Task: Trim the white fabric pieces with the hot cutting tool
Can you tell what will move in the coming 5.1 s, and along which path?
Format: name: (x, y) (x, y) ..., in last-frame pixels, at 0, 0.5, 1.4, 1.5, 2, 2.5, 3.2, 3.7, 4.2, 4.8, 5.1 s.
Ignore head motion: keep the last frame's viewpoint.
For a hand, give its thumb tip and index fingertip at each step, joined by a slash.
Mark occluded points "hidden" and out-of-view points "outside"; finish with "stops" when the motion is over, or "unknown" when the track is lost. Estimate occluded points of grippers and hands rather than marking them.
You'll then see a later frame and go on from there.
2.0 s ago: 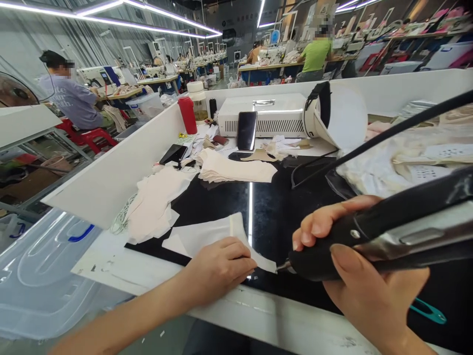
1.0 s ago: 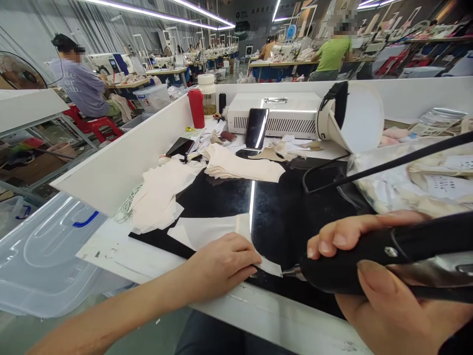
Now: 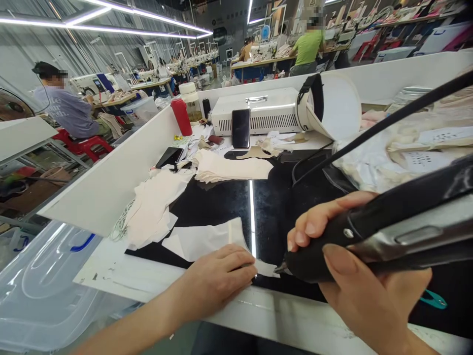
black hot cutting tool: (388, 227) (352, 206) (375, 214) (375, 215) (367, 225) (377, 235) (380, 178) (348, 173) (328, 176) (326, 177) (318, 185)
white fabric piece: (214, 240) (214, 240) (214, 239) (214, 240) (213, 240) (213, 240) (236, 241) (235, 257) (228, 257) stops
left hand: (251, 277)/(257, 277) (254, 277)/(262, 275) (253, 277)/(258, 276) (253, 278)/(258, 275) (253, 276)/(259, 274) (254, 279)/(258, 274) (226, 246)/(235, 251) (253, 246)/(261, 235) (248, 253)/(259, 238) (249, 254)/(260, 238) (247, 256)/(263, 233)
right hand: (319, 234)/(340, 207) (285, 221)/(309, 197) (302, 221)/(324, 202) (304, 223)/(325, 202) (291, 232)/(309, 211) (318, 242)/(332, 211) (303, 192)/(330, 175) (289, 180)/(308, 171) (276, 189)/(298, 180) (274, 191)/(291, 180) (267, 197)/(283, 188)

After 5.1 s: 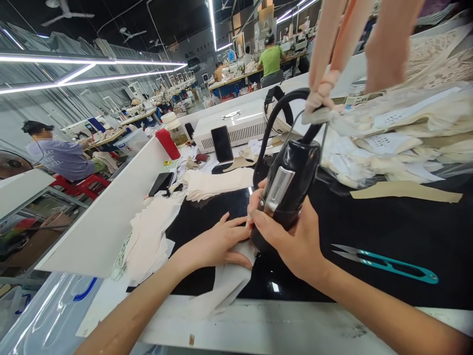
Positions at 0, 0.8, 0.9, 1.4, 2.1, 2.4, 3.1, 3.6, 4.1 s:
black hot cutting tool: (285, 189) (296, 179) (297, 181) (291, 191) (291, 216) (269, 191) (256, 170) (266, 174) (273, 173)
white fabric piece: (231, 276) (242, 262) (240, 258) (235, 268) (240, 277) (242, 280) (240, 278) (237, 279) (235, 277)
left hand: (251, 269)/(262, 241) (240, 266)/(244, 267) (237, 265)/(245, 268) (229, 237)/(242, 232) (233, 248)/(244, 246) (236, 250)/(245, 247) (234, 250)/(245, 245) (232, 251)/(242, 251) (230, 253)/(243, 252)
right hand: (245, 209)/(258, 197) (248, 205)/(266, 191) (250, 204)/(266, 188) (252, 215)/(263, 193) (271, 223)/(282, 194) (244, 191)/(264, 171) (224, 190)/(242, 174) (231, 192)/(249, 177) (234, 195)/(251, 179)

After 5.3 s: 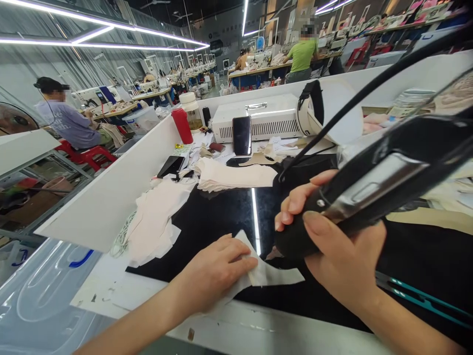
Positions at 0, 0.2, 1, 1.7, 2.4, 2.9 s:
black hot cutting tool: (370, 187) (394, 206) (404, 211) (372, 207) (366, 191) (420, 152)
white fabric piece: (248, 273) (251, 273) (233, 257) (231, 258) (234, 256) (237, 275)
left hand: (235, 262)/(256, 266) (240, 262)/(265, 262) (252, 279)/(270, 280) (255, 278)/(272, 278) (247, 267)/(264, 268) (252, 251)/(248, 260)
right hand: (296, 207)/(311, 186) (327, 223)/(336, 197) (327, 228)/(337, 201) (300, 223)/(316, 203) (294, 215)/(311, 202) (344, 241)/(343, 235)

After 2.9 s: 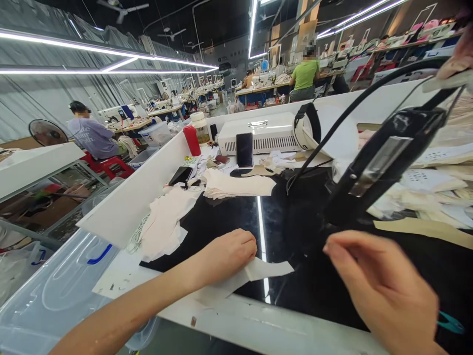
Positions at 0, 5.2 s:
white fabric piece: (238, 276) (229, 247)
left hand: (252, 254)/(249, 262) (267, 281)/(261, 282)

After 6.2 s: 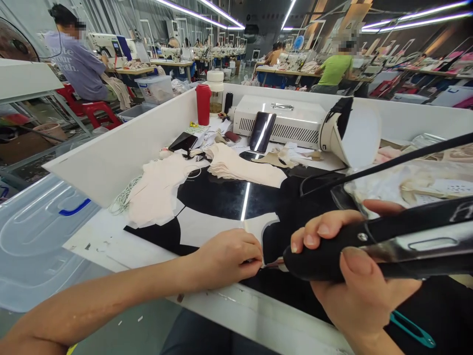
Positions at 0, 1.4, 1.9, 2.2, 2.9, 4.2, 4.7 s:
black hot cutting tool: (392, 245) (391, 245) (383, 246) (379, 245) (378, 247) (382, 246) (383, 243)
left hand: (259, 262)/(259, 270) (262, 256)/(257, 258) (258, 258)/(258, 266) (254, 254)/(257, 264) (261, 258)/(257, 260) (252, 259)/(255, 263) (252, 259)/(254, 262)
right hand: (338, 240)/(366, 207) (333, 239)/(360, 213) (334, 240)/(363, 216) (335, 240)/(361, 215) (334, 240)/(363, 217) (332, 240)/(361, 214) (330, 237)/(361, 214)

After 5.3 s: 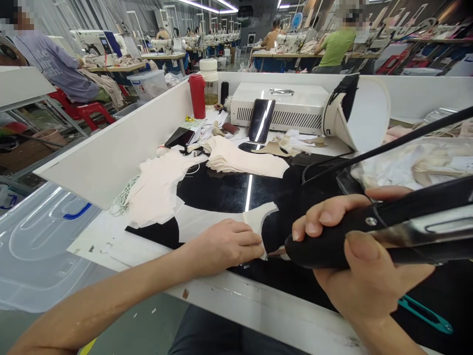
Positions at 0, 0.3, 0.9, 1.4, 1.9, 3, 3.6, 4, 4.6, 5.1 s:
black hot cutting tool: (392, 227) (394, 225) (430, 219) (432, 172) (398, 166) (419, 159) (408, 164) (436, 168) (434, 176) (451, 178)
white fabric piece: (220, 218) (220, 218) (223, 223) (214, 232) (212, 237) (211, 234) (211, 234) (211, 234) (208, 231) (213, 231)
left hand: (259, 254)/(262, 254) (259, 253)/(262, 254) (261, 265)/(259, 261) (270, 250)/(258, 257) (266, 226)/(267, 241) (274, 227)/(267, 237) (273, 227)/(267, 237) (278, 227)/(270, 237) (261, 229)/(258, 238) (260, 235)/(266, 244)
right hand: (335, 221)/(369, 198) (341, 220)/(373, 196) (336, 222)/(377, 193) (340, 175)/(377, 164) (319, 174)/(350, 165) (327, 169)/(358, 161) (322, 172)/(353, 167) (336, 174)/(367, 177) (335, 181)/(372, 171) (350, 184)/(378, 173)

